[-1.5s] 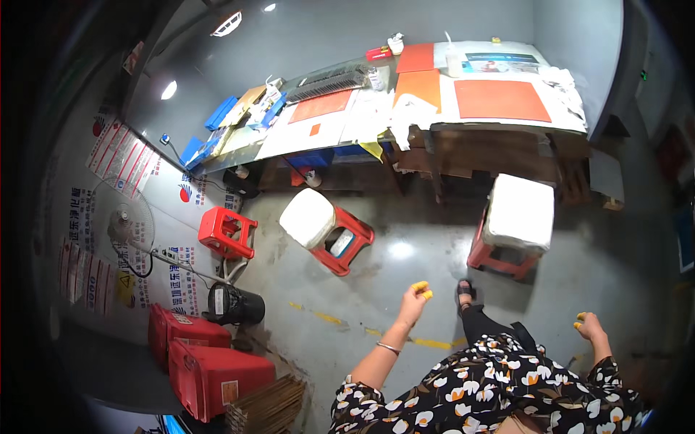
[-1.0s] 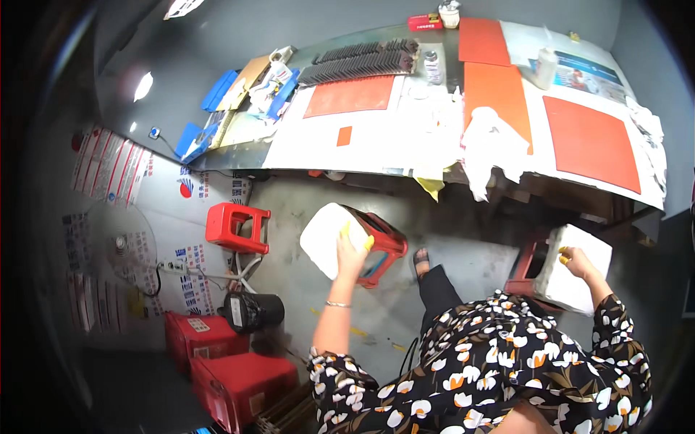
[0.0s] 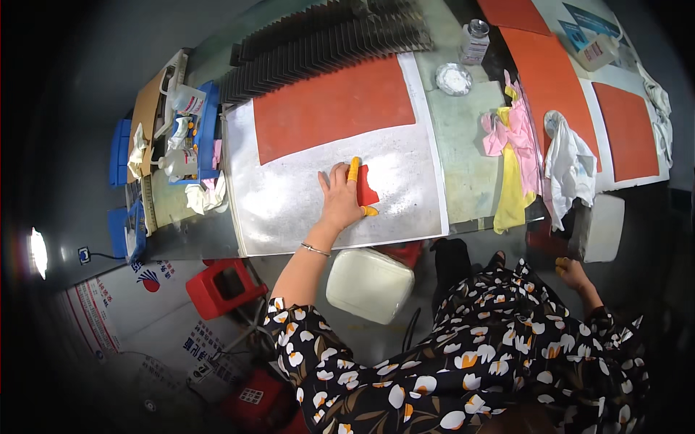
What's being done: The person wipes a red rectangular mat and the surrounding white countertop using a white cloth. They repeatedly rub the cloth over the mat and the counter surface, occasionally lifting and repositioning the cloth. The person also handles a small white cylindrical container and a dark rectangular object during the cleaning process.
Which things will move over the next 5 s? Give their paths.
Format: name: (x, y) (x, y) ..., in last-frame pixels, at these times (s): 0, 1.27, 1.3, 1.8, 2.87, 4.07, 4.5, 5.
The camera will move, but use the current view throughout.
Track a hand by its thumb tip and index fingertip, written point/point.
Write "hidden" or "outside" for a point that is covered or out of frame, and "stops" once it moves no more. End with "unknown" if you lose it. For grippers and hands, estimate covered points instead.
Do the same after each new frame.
small rectangular metal plate, initially red-coated: (366, 187) (500, 146) (516, 137) (563, 124) hidden (585, 121) stops
white wiping cloth: (656, 98) (656, 98) (656, 98) (656, 98) (617, 102) (609, 70) (616, 68) (616, 68)
white rag with gray round stains: (664, 136) (664, 136) (664, 136) (664, 136) (617, 168) (618, 141) (585, 103) (626, 119)
round disc pad: hidden hidden hidden hidden (648, 71) (637, 74) (634, 83) (641, 90)
left hand: (371, 211)/(353, 161) (479, 161)/(485, 100) (498, 160)/(509, 101) (560, 145)/(558, 96) (626, 118)/(638, 102) (616, 119)/(622, 104) (581, 39)/(580, 49) (615, 95)/(614, 83)
right hand: (558, 270)/(557, 263) (536, 262)/(537, 255) (534, 263)/(535, 256) (621, 202)/(622, 198) (657, 149)/(655, 138) (629, 77)/(629, 77) (630, 89)/(630, 88) (635, 93)/(634, 92)

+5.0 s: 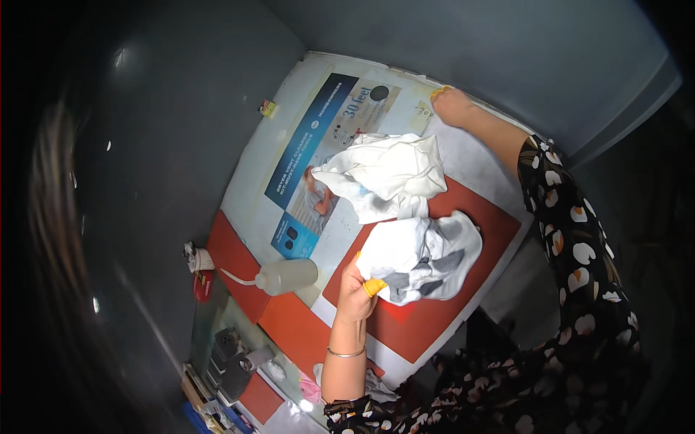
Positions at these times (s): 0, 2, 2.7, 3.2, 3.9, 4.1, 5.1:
white wiping cloth: (386, 171) (484, 283) (438, 335) (435, 385) (421, 366) (439, 364) (440, 357)
white rag with gray round stains: (421, 258) (469, 149) stops
round disc pad: (439, 98) (581, 263) (479, 341) (548, 380) hidden hidden (440, 389)
left hand: (383, 273)/(379, 238) (328, 280)/(361, 260) (356, 358)/(382, 339) (329, 421)/(362, 383) (339, 360)/(366, 357) (368, 366)/(387, 345) (430, 370)/(433, 352)
right hand: (441, 106)/(440, 105) (573, 229)/(562, 225) (468, 303)/(455, 300) (554, 358)/(484, 349) (416, 393)/(394, 365) (421, 403)/(399, 388) (474, 351)/(482, 345)

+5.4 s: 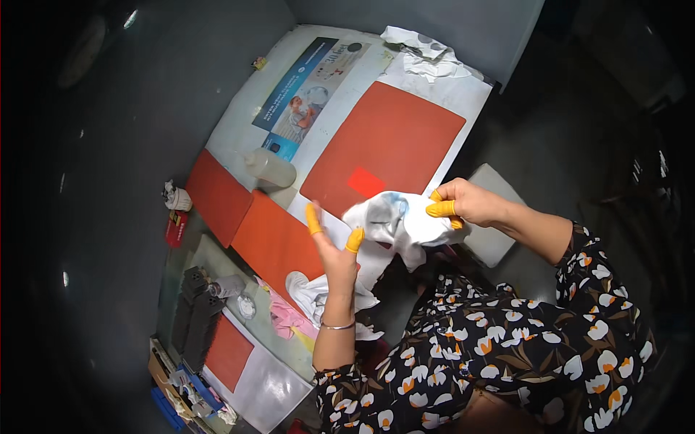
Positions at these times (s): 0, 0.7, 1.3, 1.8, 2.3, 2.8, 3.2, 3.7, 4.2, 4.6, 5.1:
white wiping cloth: (402, 222) (426, 252) (375, 270) (373, 226) (343, 214) (282, 183) (280, 178) (285, 179) (450, 191) (480, 139) (432, 157)
round disc pad: (426, 220) (419, 239) (388, 210) (362, 186) (325, 176) (267, 146) (262, 146) (265, 146) (443, 136) (417, 140) (400, 143)
translucent squeeze bottle: (270, 169) (270, 169) (270, 169) (270, 169) (264, 180) (260, 179) (259, 178) (260, 179) (266, 177) stops
left hand: (374, 224)/(338, 195) (425, 262)/(425, 249) (328, 257)/(320, 247) (286, 171)/(251, 192) (277, 195)/(268, 173) (275, 198)/(274, 170) (275, 199)/(273, 169) (274, 198)/(273, 173) (274, 212)/(263, 198) (352, 242)/(338, 225) (400, 245)/(379, 231)
right hand: (427, 212)/(432, 219) (413, 247)/(394, 233) (331, 270)/(333, 269) (362, 178)/(351, 179) (331, 167)/(321, 168) (272, 135)/(263, 138) (267, 134)/(261, 136) (271, 132)/(263, 135) (439, 120)/(416, 116) (449, 104)/(444, 104) (397, 145)/(396, 135)

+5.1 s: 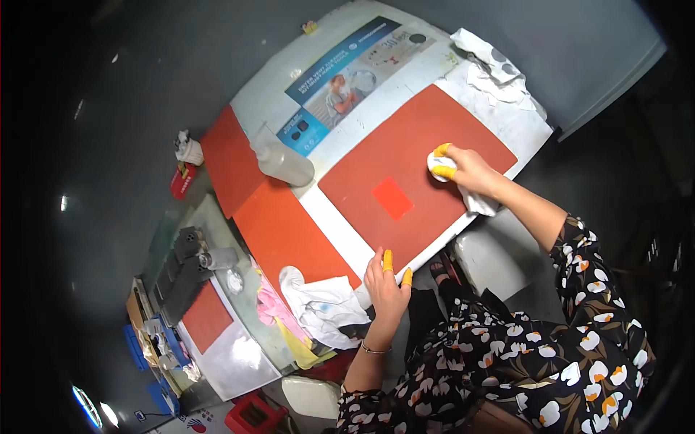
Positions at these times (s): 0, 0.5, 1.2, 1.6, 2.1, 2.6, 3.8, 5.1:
white wiping cloth: (469, 193) (449, 185) (445, 185) (445, 185) (441, 176) (457, 188) (447, 177) (477, 195)
round disc pad: (440, 166) hidden hidden hidden hidden hidden hidden (468, 160)
left hand: (406, 272)/(389, 253) (409, 260)/(391, 245) (409, 261)/(391, 246) (407, 261)/(392, 246) (399, 261)/(392, 249) (397, 262)/(391, 249) (397, 260)/(392, 247) (406, 220)/(389, 192)
right hand: (436, 168)/(438, 154) (396, 207)/(403, 201) (401, 214)/(401, 211) (401, 215)/(401, 213) (397, 199)/(400, 195) (408, 206)/(410, 200) (398, 195)/(402, 191) (475, 148)/(472, 161)

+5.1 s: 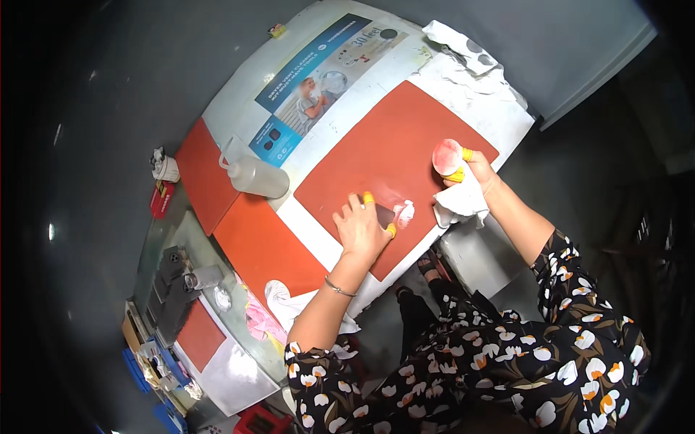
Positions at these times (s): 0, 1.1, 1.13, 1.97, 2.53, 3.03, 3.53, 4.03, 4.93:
small rectangular metal plate, initially red-coated: (381, 215) (353, 246) (357, 245) (352, 247) (352, 247) (352, 247) (361, 240) (372, 248) (247, 387)
white wiping cloth: (459, 193) (449, 185) (443, 197) (411, 235) (417, 219) (428, 224) (517, 104) (476, 84) (476, 84)
blue-stained white cloth wrapped over a round pad: (291, 306) (291, 306) (291, 306) (291, 306) (291, 306) (291, 306) (291, 306) (291, 306) (313, 313)
left hand: (387, 224)/(367, 197) (366, 266)/(332, 237) (373, 266)/(342, 236) (381, 274)/(363, 260) (391, 284)/(370, 265) (376, 289)/(366, 274) (381, 256)/(347, 219) (397, 254)/(361, 225) (261, 390)/(237, 380)
right hand: (454, 144)/(452, 159) (421, 157)/(420, 161) (411, 174)/(411, 178) (374, 201)/(376, 210) (357, 227)/(361, 218) (378, 258)/(385, 252) (456, 46)/(454, 37) (462, 127)/(455, 111) (300, 272)/(290, 251)

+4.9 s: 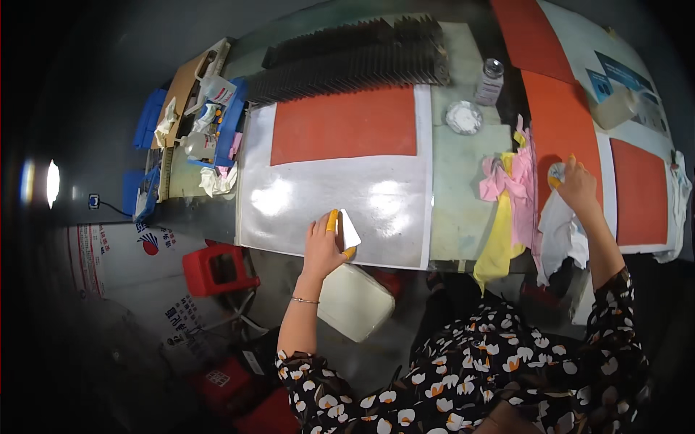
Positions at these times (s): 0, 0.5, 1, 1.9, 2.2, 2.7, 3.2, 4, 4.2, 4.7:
small rectangular metal plate, initially red-coated: (349, 230) (332, 215) (330, 202) stops
blue-stained white cloth wrapped over a round pad: (560, 222) (572, 226) (428, 276) (309, 261) (287, 254) (263, 247) (218, 185) (203, 148) (211, 141) (368, 298)
left hand: (350, 247)/(334, 211) (335, 234)/(328, 197) (330, 225)/(320, 183) (317, 251)/(325, 245) (291, 263)/(294, 253) (247, 245)/(224, 212) (208, 174)/(191, 162) (217, 139)/(205, 136) (216, 134)/(205, 129) (206, 157)/(187, 155)
right hand: (556, 180)/(570, 160) (581, 196)/(586, 185) (428, 265)/(431, 247) (310, 264)/(317, 237) (265, 243)/(262, 229) (244, 226)/(250, 216) (210, 140)/(206, 136) (189, 112)/(187, 115) (195, 106)/(192, 112) (377, 235)/(371, 222)

